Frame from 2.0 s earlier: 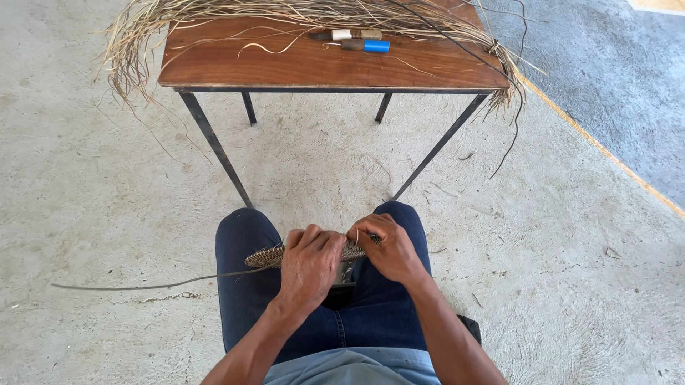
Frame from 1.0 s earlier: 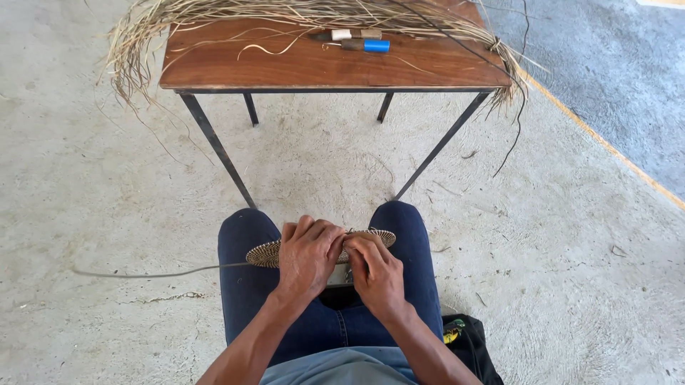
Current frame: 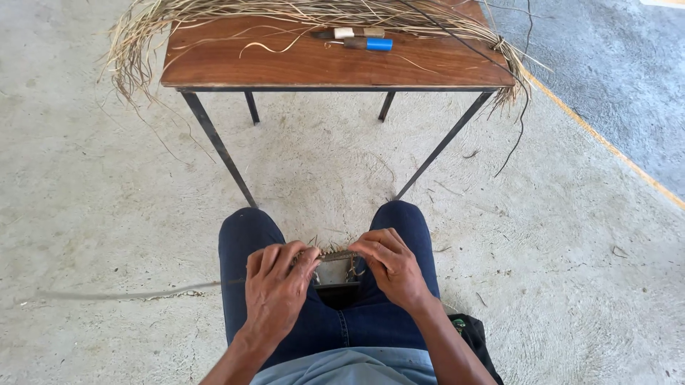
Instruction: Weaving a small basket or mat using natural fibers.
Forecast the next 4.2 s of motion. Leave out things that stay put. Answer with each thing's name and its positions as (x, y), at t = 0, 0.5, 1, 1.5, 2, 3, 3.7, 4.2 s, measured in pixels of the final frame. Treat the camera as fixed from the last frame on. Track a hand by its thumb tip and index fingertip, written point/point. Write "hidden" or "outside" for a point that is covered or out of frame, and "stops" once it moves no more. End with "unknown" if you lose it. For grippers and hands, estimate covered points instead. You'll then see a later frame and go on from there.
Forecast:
left hand: (316, 266)/(317, 249) (314, 244)/(318, 234) (327, 243)/(320, 244) (327, 242)/(320, 248) (333, 245)/(328, 242) (310, 276)/(302, 260) (288, 234)/(281, 230) (287, 230)/(279, 231)
right hand: (359, 256)/(352, 248) (361, 248)/(349, 241) (362, 248)/(351, 241) (361, 250)/(348, 243) (363, 245)/(354, 236) (357, 260)/(355, 247) (346, 245)/(330, 236) (329, 250)/(314, 241)

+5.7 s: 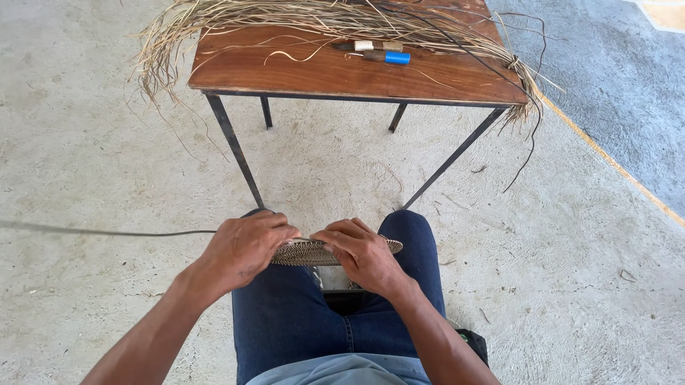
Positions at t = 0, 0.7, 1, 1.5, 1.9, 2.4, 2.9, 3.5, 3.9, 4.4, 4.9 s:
left hand: (283, 243)/(296, 234) (303, 264)/(304, 250) (303, 277)/(301, 265) (325, 276)/(318, 263) (322, 259)/(326, 251) (343, 245)/(343, 235) (346, 245)/(345, 238) (347, 242)/(343, 237) (347, 244)/(345, 238) stops
right hand: (329, 248)/(315, 237) (327, 258)/(311, 248) (383, 241)/(377, 227) (359, 269)/(355, 258) (362, 265)/(352, 254) (374, 249)/(369, 234) (367, 236)/(369, 232) (363, 226)/(359, 217) (367, 229)/(363, 221) (368, 229)/(364, 223) (364, 235)/(358, 237)

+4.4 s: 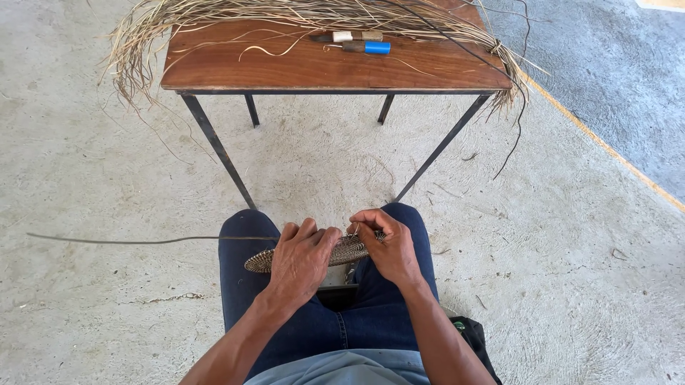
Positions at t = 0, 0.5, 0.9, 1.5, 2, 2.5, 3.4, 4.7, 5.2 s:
left hand: (336, 244)/(337, 233) (339, 246)/(339, 236) (339, 238)/(334, 233) (340, 236)/(335, 232) (341, 239)/(336, 234) (348, 246)/(337, 240) (337, 243)/(338, 229) (337, 235)/(345, 214) (336, 233)/(336, 222)
right hand: (358, 225)/(354, 219) (355, 231)/(349, 234) (350, 235)/(344, 224) (364, 242)/(366, 244) (351, 236)/(353, 232) (354, 220)/(363, 203) (353, 229)/(347, 222) (346, 242)/(346, 232) (350, 254)/(352, 249)

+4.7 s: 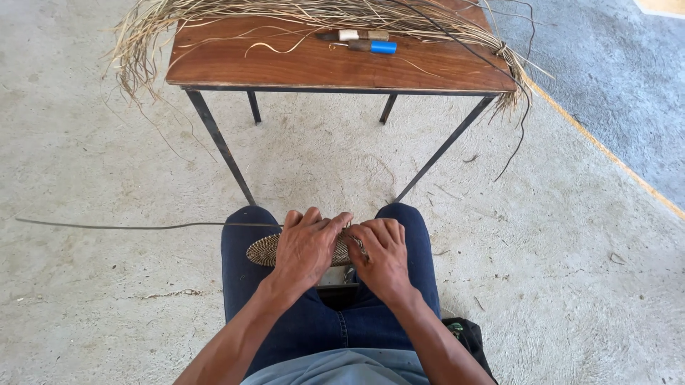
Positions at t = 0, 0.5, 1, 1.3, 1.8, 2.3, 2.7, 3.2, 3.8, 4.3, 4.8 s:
left hand: (339, 234)/(348, 213) (338, 232)/(338, 221) (336, 240)/(336, 231) (345, 241)/(339, 234) (345, 241)/(339, 233) (338, 242)/(339, 230) (339, 244)/(340, 232) (340, 244)/(339, 234) (340, 244)/(340, 237) (341, 249)/(340, 238) (334, 240)/(333, 232)
right hand: (348, 242)/(349, 231) (352, 253)/(355, 248) (353, 228)/(357, 225) (351, 222)/(356, 214) (350, 236)/(345, 223) (351, 236)/(344, 227) (350, 237)/(346, 230) (348, 233)/(344, 233) (348, 236)/(344, 234) (348, 233)/(345, 239) (348, 232)/(345, 222)

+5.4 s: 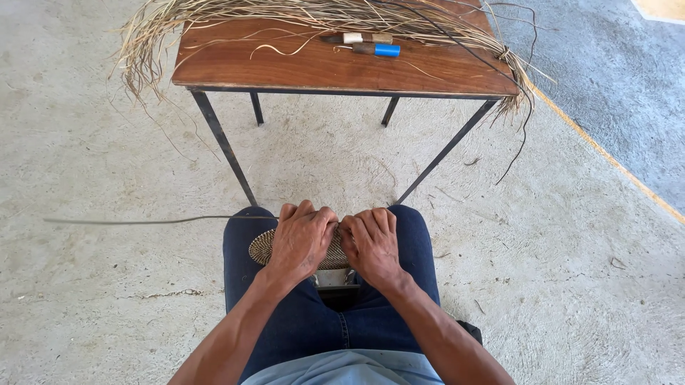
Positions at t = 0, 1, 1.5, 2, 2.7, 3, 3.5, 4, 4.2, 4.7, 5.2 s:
blue-handled awl: (376, 49) (376, 49) (376, 49) (376, 49) (376, 49) (376, 49) (367, 52) (379, 216) (353, 288) (345, 286) (338, 290)
left hand: (336, 226)/(333, 224) (338, 232)/(334, 231) (340, 231)/(333, 228) (323, 235)/(330, 210) (336, 243)/(330, 237) (338, 240)/(333, 238) (338, 242)/(335, 237) (340, 232)/(339, 228) (339, 234)/(341, 229) (338, 237)/(341, 231) (342, 248)/(340, 240)
right hand: (344, 231)/(343, 224) (350, 227)/(350, 220) (346, 236)/(342, 226) (340, 235)/(341, 228) (341, 231)/(344, 232) (368, 112)/(365, 112) (368, 58)/(367, 44) (381, 214)/(377, 195) (352, 273)/(346, 265) (349, 265)/(336, 257) (346, 268)/(331, 263)

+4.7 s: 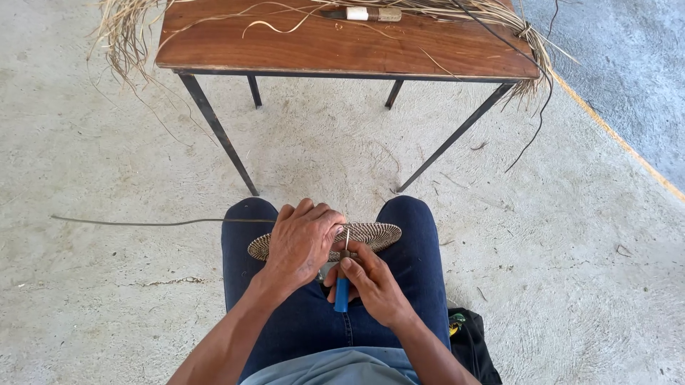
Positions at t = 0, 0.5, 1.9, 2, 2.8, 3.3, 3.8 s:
oval woven mat: (324, 242) (325, 245) (341, 287) (342, 299) (346, 308) stops
blue-handled awl: (344, 280) (336, 284) (453, 150) (452, 103) (425, 226) (435, 224) (487, 209)
thin pale fiber strand: (377, 30) (377, 30) (377, 30) (377, 30) (366, 124) (361, 214) (369, 203)
left hand: (337, 227)/(340, 221) (341, 238)/(340, 230) (340, 240)/(339, 241) (340, 250)/(341, 250) (371, 214)/(379, 197) (353, 227)/(348, 222) (307, 220)/(304, 223)
right hand: (348, 256)/(335, 247) (345, 260)/(330, 254) (430, 138)/(428, 134) (439, 97)/(442, 87) (402, 198)/(396, 206) (417, 194)/(408, 198) (488, 169)/(474, 184)

